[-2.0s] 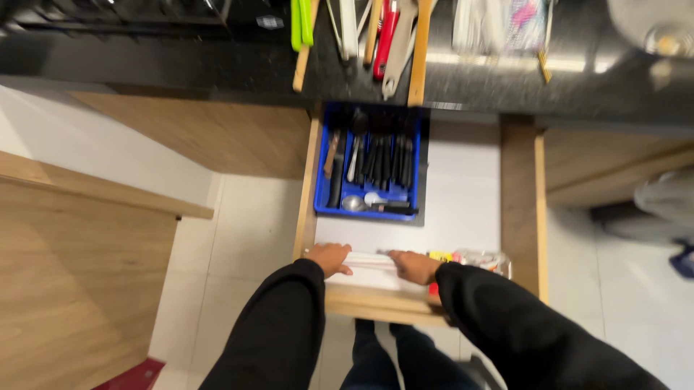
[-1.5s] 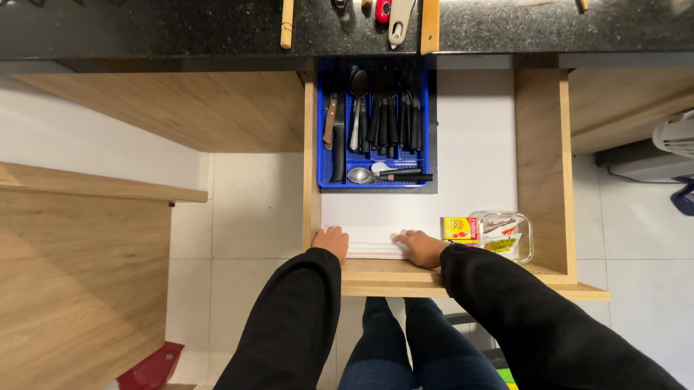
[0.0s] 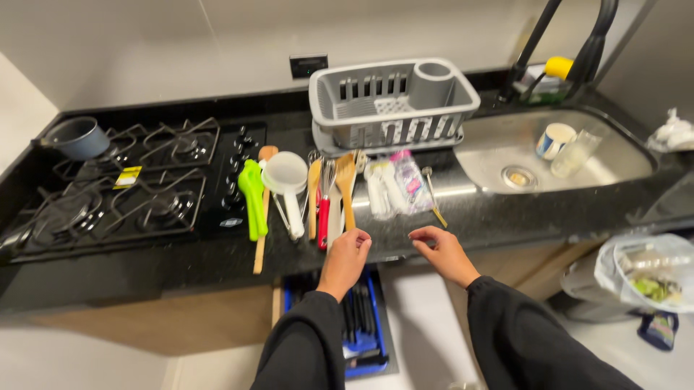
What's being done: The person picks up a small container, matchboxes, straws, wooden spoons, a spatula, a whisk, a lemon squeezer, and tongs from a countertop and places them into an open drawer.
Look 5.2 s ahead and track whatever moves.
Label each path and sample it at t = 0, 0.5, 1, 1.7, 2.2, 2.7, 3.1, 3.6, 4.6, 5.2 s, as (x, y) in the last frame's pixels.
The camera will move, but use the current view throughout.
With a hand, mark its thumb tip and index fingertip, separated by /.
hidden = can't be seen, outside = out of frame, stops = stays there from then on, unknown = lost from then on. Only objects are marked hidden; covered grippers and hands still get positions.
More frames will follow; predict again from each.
bag of white plastic cutlery: (384, 188) (385, 185) (394, 182) (359, 205) (326, 337) outside outside outside stops
pink-topped plastic packet: (411, 181) (411, 181) (411, 181) (411, 181) (411, 181) (411, 181) (411, 181) (411, 181) (409, 181) (385, 180)
gold metal straw: (439, 217) (439, 217) (439, 217) (439, 217) (439, 217) (439, 217) (439, 217) (439, 217) hidden (420, 188)
left hand: (368, 242)/(367, 241) (385, 196)/(367, 198) (400, 203)/(389, 195) (334, 189)/(324, 190) (291, 340)/(288, 336) (298, 389)/outside outside (322, 366)/(318, 368) (411, 197)/(399, 190) (409, 199)/(399, 191)
right hand: (415, 244)/(411, 237) (396, 192)/(406, 189) (391, 190)/(394, 177) (378, 221)/(377, 211) (356, 325)/(355, 314) (359, 386)/(366, 379) outside/(367, 377) (370, 366)/(372, 361) (430, 205)/(430, 191) (424, 204)/(433, 200)

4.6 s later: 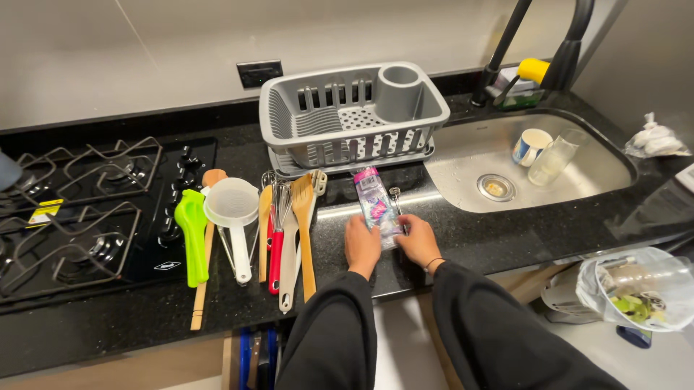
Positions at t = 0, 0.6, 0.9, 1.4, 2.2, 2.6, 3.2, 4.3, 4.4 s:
pink-topped plastic packet: (376, 206) (349, 207) (346, 203) (350, 219) stops
gold metal straw: hidden (388, 215) (397, 221) (372, 237) (277, 333) outside outside outside outside
small metal stirrer: (397, 203) (391, 207) (390, 211) (371, 236) (283, 344) (283, 381) outside outside outside
left hand: (376, 229)/(364, 220) (374, 233)/(363, 223) (377, 225)/(375, 221) (371, 213)/(368, 210) (250, 319)/(251, 310) outside outside outside outside
right hand: (398, 236)/(398, 220) (392, 233)/(402, 227) (390, 230)/(404, 226) (383, 254)/(380, 248) (315, 351)/(308, 344) outside/(310, 381) outside outside outside

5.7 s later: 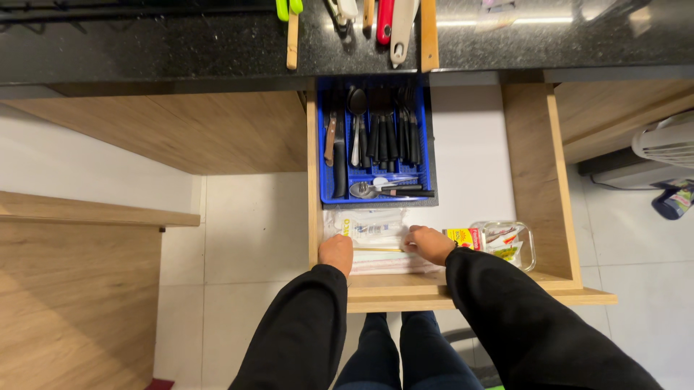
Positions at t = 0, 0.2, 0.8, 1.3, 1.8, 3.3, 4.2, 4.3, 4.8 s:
pink-topped plastic packet: (499, 3) (499, 3) (499, 3) (499, 3) outside (395, 199) (371, 238) (371, 239) (380, 256)
slotted wooden spatula: (428, 32) (428, 32) (428, 32) (428, 32) outside outside stops
left hand: (340, 248)/(343, 255) (353, 229)/(354, 233) (410, 47)/(407, 39) (459, 32)/(447, 2) (463, 17)/outside (354, 193)/(341, 191) (332, 240)/(321, 223) (346, 237)/(348, 221) (359, 200)/(349, 193)
right hand: (407, 249)/(408, 247) (406, 236)/(407, 236) (475, 78)/(471, 72) outside outside (441, 200)/(446, 182) (407, 237)/(415, 217) (407, 232)/(412, 212) (419, 189)/(417, 180)

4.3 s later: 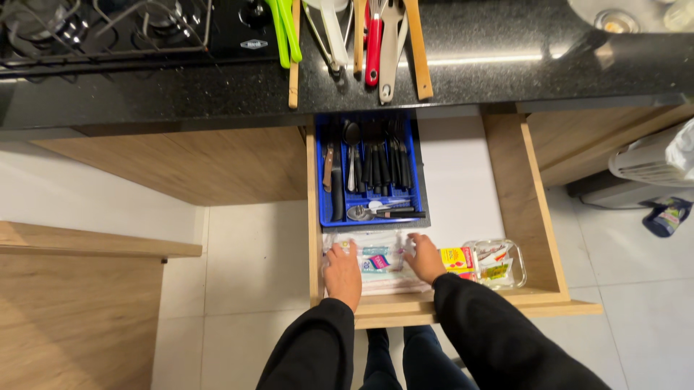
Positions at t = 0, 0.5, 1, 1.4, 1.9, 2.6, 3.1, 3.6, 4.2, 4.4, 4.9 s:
pink-topped plastic packet: (371, 261) (380, 277) hidden hidden hidden hidden hidden hidden hidden hidden hidden
slotted wooden spatula: (418, 43) (418, 43) (418, 43) (420, 9) (444, 5) (486, 25) (487, 25) (486, 24) (504, 9) stops
wooden spoon: (359, 35) (359, 35) (359, 35) (359, 35) (363, 12) (368, 2) (368, 2) outside outside (484, 2) (465, 19)
long wooden ball-headed stirrer: (295, 54) (295, 54) (295, 54) (295, 54) (295, 54) (295, 54) (295, 54) (295, 54) (295, 54) (295, 54) (294, 39)
beige slotted plastic spatula: (389, 50) (389, 50) (389, 50) (389, 50) (389, 50) (401, 32) (419, 31) (418, 20) stops
long cream plastic stirrer: (402, 35) (402, 35) (402, 35) (402, 35) (402, 35) (402, 35) (429, 33) (437, 11) stops
left hand: (347, 259)/(349, 244) (359, 224)/(349, 218) (343, 93)/(346, 98) (365, 63)/(368, 70) (381, 63)/(376, 60) (415, 73)/(397, 81) (439, 72)/(417, 73) (358, 42)/(360, 48) (462, 47)/(450, 47) (472, 64)/(472, 68) (344, 47)/(332, 38)
right hand: (405, 254)/(409, 235) (413, 212)/(411, 205) (461, 78)/(461, 73) (420, 64)/(439, 44) (449, 58)/(444, 53) (481, 77)/(497, 58) (485, 75)/(493, 64) (484, 75)/(493, 63) (471, 6)/(481, 10) (463, 48)/(471, 40) (470, 61)/(470, 64)

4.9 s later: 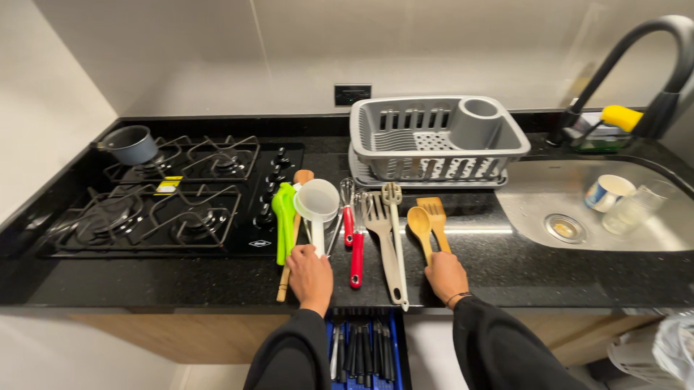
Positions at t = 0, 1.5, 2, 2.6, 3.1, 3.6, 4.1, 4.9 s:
long wooden ball-headed stirrer: (293, 236) (313, 213) (314, 214) (271, 204) (324, 183) (464, 224) (463, 237) (451, 232)
white plastic strainer: (318, 210) (318, 210) (333, 201) (320, 198) (322, 205) stops
left hand: (323, 259)/(315, 253) (318, 263)/(314, 264) (315, 261)/(312, 261) (273, 251)/(271, 251) (322, 246)/(320, 243) (430, 275)/(426, 274) (445, 265)/(430, 262) (444, 258)/(444, 269)
right hand: (429, 267)/(431, 267) (368, 265)/(376, 252) (327, 272)/(337, 251) (316, 261)/(320, 255) (332, 214)/(327, 227) (463, 252)/(461, 267) (457, 266)/(465, 266) (446, 277)/(456, 273)

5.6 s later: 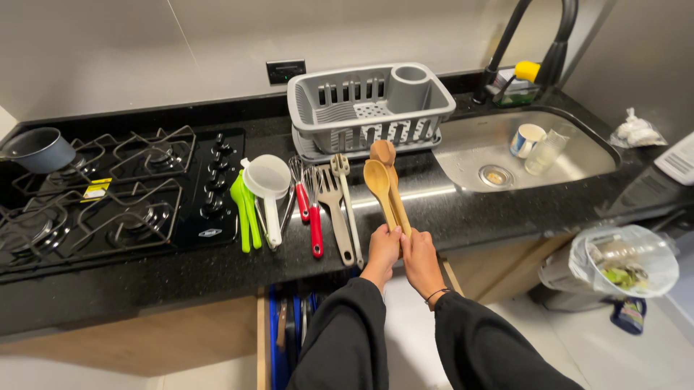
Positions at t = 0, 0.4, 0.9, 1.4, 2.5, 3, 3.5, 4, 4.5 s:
slotted wooden spatula: (396, 206) (410, 275) (419, 332) (424, 330) (429, 304) (430, 298) (430, 298) (433, 291) (430, 291)
wooden spoon: (383, 197) (396, 269) (405, 325) (411, 327) (405, 292) (399, 296) (408, 285) (403, 293) (416, 299)
long wooden ball-headed stirrer: (394, 195) (406, 281) (417, 344) (428, 336) (440, 328) (440, 328) (441, 320) (447, 304) (446, 304)
left hand: (401, 227)/(399, 227) (417, 306)/(413, 300) (434, 360)/(426, 364) (440, 356)/(437, 356) (421, 308)/(412, 308) (415, 315)/(409, 313) (421, 302)/(415, 301) (408, 306)/(404, 308) (427, 323)/(415, 304)
right hand: (402, 236)/(404, 238) (417, 324)/(416, 321) (433, 383)/(426, 382) (442, 378)/(438, 359) (437, 336)/(439, 325) (446, 346)/(443, 317) (430, 322)/(426, 320) (443, 330)/(439, 312) (438, 335)/(435, 313)

